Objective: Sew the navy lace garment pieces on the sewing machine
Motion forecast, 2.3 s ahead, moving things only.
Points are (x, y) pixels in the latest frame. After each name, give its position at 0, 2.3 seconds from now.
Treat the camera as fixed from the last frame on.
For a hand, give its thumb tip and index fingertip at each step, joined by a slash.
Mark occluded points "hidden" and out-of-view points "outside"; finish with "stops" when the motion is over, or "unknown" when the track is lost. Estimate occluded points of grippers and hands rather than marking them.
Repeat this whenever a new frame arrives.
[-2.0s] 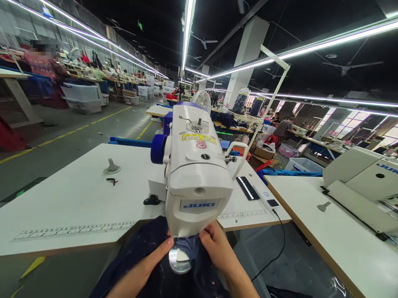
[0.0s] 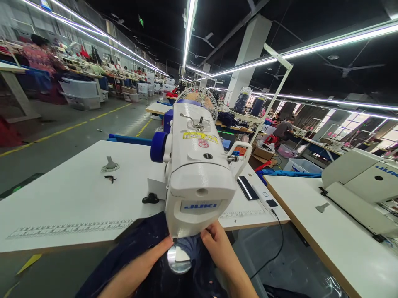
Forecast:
navy lace garment: (171, 276) (168, 296)
left hand: (186, 256)/(181, 245) (158, 251)/(155, 250)
right hand: (200, 231)/(201, 229) (215, 274)/(212, 266)

